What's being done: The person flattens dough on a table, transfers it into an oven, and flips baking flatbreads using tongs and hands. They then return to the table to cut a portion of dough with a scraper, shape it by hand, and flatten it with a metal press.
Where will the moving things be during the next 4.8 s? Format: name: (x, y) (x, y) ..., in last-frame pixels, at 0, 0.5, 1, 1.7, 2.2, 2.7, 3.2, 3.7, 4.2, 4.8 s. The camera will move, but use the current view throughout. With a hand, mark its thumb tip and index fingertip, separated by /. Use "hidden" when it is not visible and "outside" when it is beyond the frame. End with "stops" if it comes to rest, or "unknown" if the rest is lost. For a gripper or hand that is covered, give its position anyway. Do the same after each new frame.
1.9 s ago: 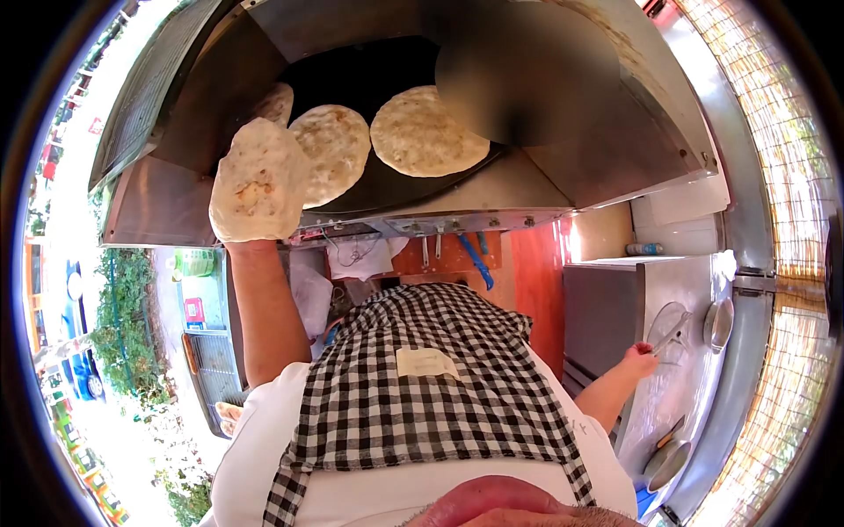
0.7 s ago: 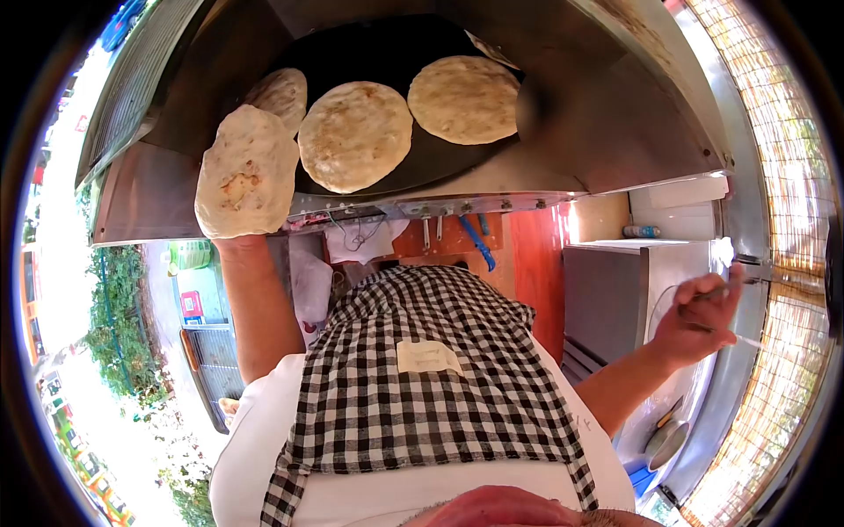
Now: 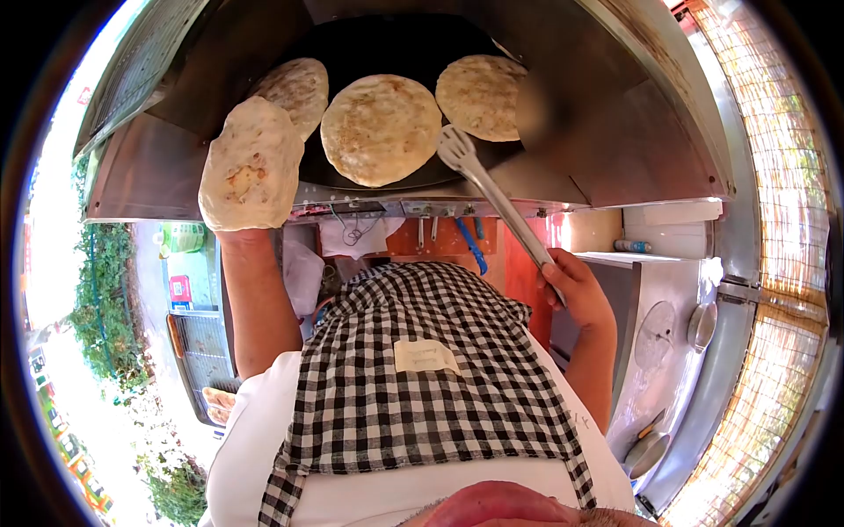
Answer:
metal tongs: (501, 207) (463, 168) (468, 208) (460, 202) (492, 225) (525, 220) (520, 205) (550, 211) (531, 203) (492, 216)
round browned flatbread: (381, 129) (389, 125) (406, 129) (415, 130) (428, 131) (513, 82) stops
left hand: (211, 166)/(232, 135) (212, 165)/(233, 134) (213, 163)/(232, 136) (214, 153)/(235, 126) (222, 151)/(241, 123) (236, 143)/(250, 117) (236, 149)/(248, 124) (225, 148)/(236, 122) (270, 138)/(265, 116) (215, 155)/(213, 143)
right hand: (545, 266)/(538, 263) (508, 232)/(502, 227) (508, 266)/(500, 267) (485, 270)/(477, 270) (512, 290)/(504, 289) (535, 278)/(528, 276) (535, 261)/(529, 259) (557, 269)/(550, 268) (545, 275)/(537, 266) (535, 283)/(527, 276)

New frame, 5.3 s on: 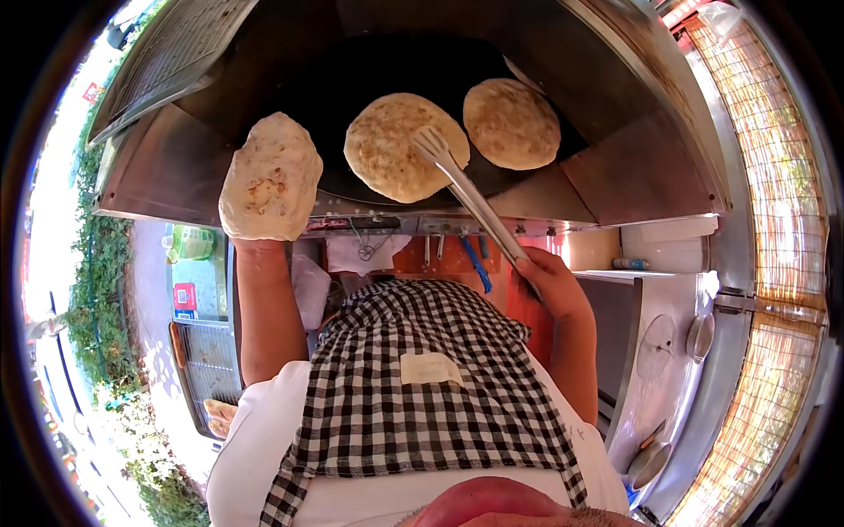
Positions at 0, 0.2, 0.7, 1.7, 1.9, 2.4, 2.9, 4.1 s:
metal tongs: (475, 204) (461, 191) (459, 198) (476, 206) (483, 205) (485, 208) (493, 206) (514, 206)
pale raw flatbread: (270, 179) (274, 179) (274, 178) (319, 139) (339, 130) (333, 128) (353, 133) (384, 139)
round browned flatbread: (406, 148) (411, 147) (427, 141) (452, 142) (466, 141) (477, 140) (490, 137) (512, 132)
left hand: (235, 169)/(256, 142) (242, 166)/(265, 139) (260, 164)/(257, 141) (300, 114)/(326, 100) (320, 101)/(349, 88) (357, 124)/(364, 117) (388, 129)/(406, 110) (439, 175)/(433, 128)
right hand: (519, 259)/(510, 266) (498, 242)/(497, 255) (480, 258)/(473, 263) (484, 268)/(475, 272) (493, 266)/(483, 274) (494, 270)/(484, 279) (500, 267)/(490, 276) (512, 268)/(501, 266)

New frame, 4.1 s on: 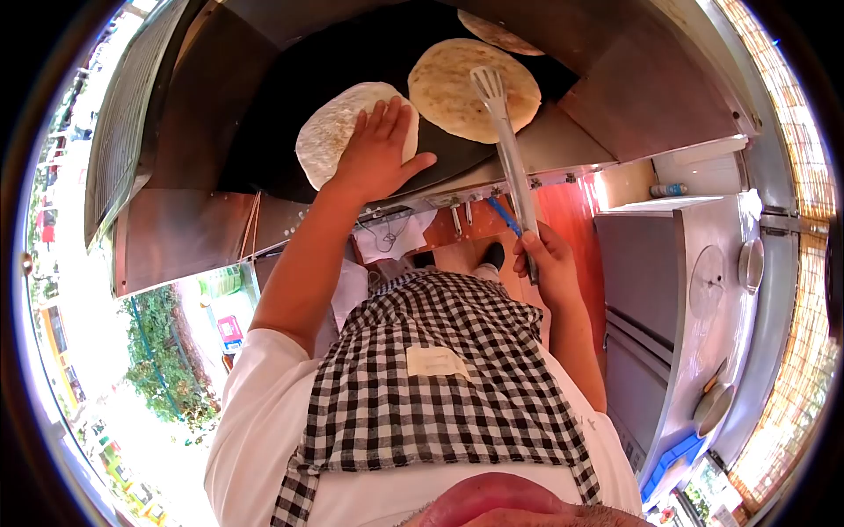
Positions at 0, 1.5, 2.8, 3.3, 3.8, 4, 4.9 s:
metal tongs: (513, 165) (539, 169) (539, 181) (545, 177) (549, 175) (548, 173) (556, 168)
pale raw flatbread: (356, 136) (391, 127) (420, 113) (431, 107) (440, 103) (444, 99) (459, 93)
round browned flatbread: (473, 90) (484, 68) (498, 48) stops
left hand: (424, 153)/(404, 107) (449, 121)/(426, 78) (454, 160)/(432, 108) (471, 153)/(455, 100) (475, 175)/(474, 121) (482, 167)/(479, 113) (482, 167)/(477, 114)
right hand: (526, 233)/(516, 233) (549, 240)/(538, 241) (555, 264)/(541, 260) (559, 258)/(542, 258) (560, 256)/(545, 259) (560, 252)/(545, 254) (565, 242)/(549, 247)

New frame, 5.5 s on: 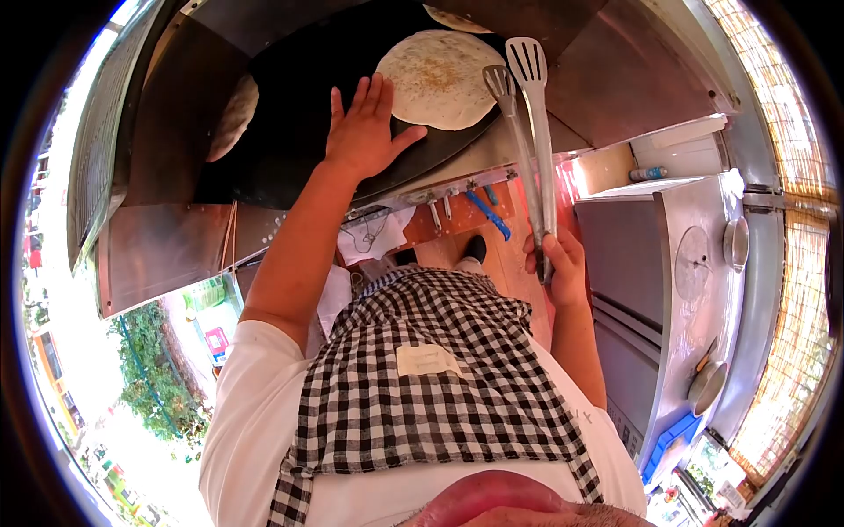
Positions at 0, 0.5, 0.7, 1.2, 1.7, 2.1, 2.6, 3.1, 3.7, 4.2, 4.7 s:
metal tongs: (534, 152) (542, 153) (546, 152) (555, 151) (556, 153) (553, 144) (541, 139) (524, 140) (425, 164) (346, 160) (337, 163)
pale raw flatbread: (440, 79) (448, 71) (451, 67) (451, 60) (446, 54) (456, 49) (439, 44) (411, 33) stops
round browned flatbread: (233, 119) (233, 119) (233, 119) (233, 119) (233, 119) (233, 119) (233, 119) (233, 119) (233, 119) (177, 214) (186, 205)
left hand: (417, 129)/(385, 80) (462, 144)/(448, 89) (476, 148)/(463, 98) (518, 124)/(512, 73) (515, 109)/(507, 64) (506, 128)/(496, 81) (459, 80)/(431, 41) (387, 115)/(372, 77) (271, 224)/(244, 202) (235, 254)/(214, 238) (238, 227)/(223, 212)
right hand: (547, 237)/(533, 240) (553, 236)/(538, 238) (557, 236)/(542, 236) (561, 244)/(545, 239) (557, 251)/(541, 238) (561, 240)/(545, 230) (556, 237)/(538, 225) (547, 229)/(532, 218) (486, 214)/(479, 219) (405, 193)/(416, 211) (388, 197)/(396, 210)

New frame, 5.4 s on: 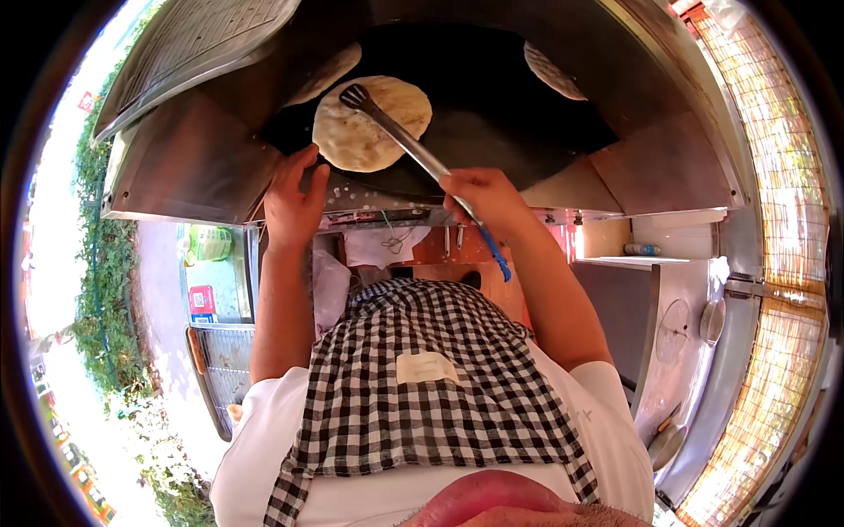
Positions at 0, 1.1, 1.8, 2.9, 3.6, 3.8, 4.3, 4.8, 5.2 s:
metal tongs: (413, 148) (564, 163) (566, 174) (489, 183) (440, 143) (484, 155) (518, 212) (557, 224) (561, 225)
round browned flatbread: (326, 74) (326, 74) (326, 74) (326, 74) (351, 102) (410, 90) (457, 130) (552, 129) (556, 127)
round browned flatbread: (372, 123) (574, 120) (584, 114) (575, 91) stops
left hand: (322, 168)/(313, 149) (389, 154)/(390, 129) (396, 163)/(397, 138) (348, 173)/(343, 152) (334, 181)/(328, 162) (334, 176)/(329, 155) (411, 138)/(405, 117) (427, 147)/(421, 126) (436, 153)/(431, 131)
right hand: (444, 182)/(446, 197) (557, 194)/(543, 198) (559, 211)/(548, 215) (524, 241)/(512, 247) (474, 183)/(469, 192) (508, 214)/(498, 219) (544, 263)/(531, 263) (568, 277)/(557, 279) (570, 278)/(559, 276)

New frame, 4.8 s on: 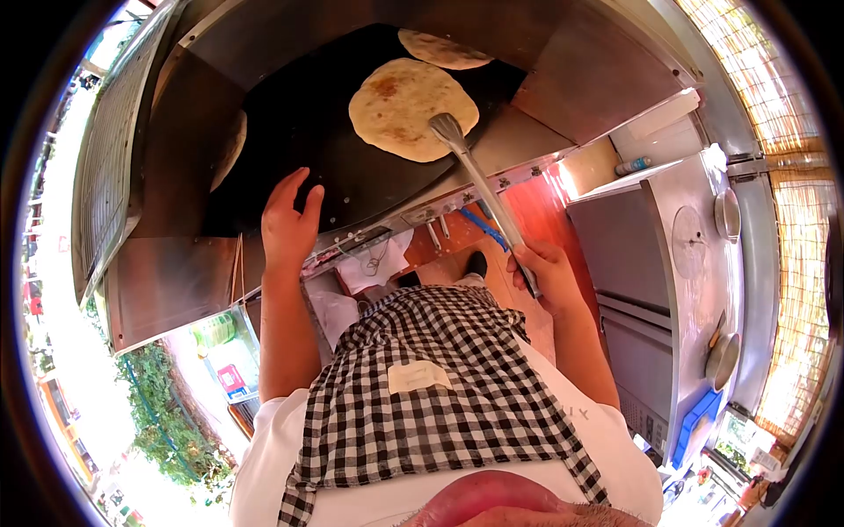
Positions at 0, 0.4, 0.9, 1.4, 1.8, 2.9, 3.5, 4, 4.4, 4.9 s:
metal tongs: (485, 195) (493, 194) (497, 192) (500, 175) (404, 185) (361, 192) (351, 201) (320, 205) (333, 215) (370, 202)
round browned flatbread: (231, 149) (231, 149) (231, 149) (231, 149) (231, 149) (231, 149) (231, 149) (190, 240) (202, 233) (240, 227)
round browned flatbread: (413, 109) (416, 105) (398, 104) (380, 106) (334, 104) stops
left hand: (317, 188)/(305, 171) (324, 191)/(312, 172) (306, 213)/(293, 197) (294, 234)/(280, 219) (277, 248)/(264, 235) (259, 263)/(249, 253) (259, 257)/(249, 248) (247, 277)/(236, 270) (246, 252)/(235, 239) (269, 261)/(267, 250)
right hand: (518, 247)/(509, 253) (523, 245)/(513, 247) (525, 243)/(517, 249) (527, 238)/(517, 240) (465, 236)/(455, 233) (418, 235)/(417, 245) (410, 234)/(422, 251) (370, 223)/(386, 238) (392, 235)/(408, 251) (433, 236)/(432, 247)

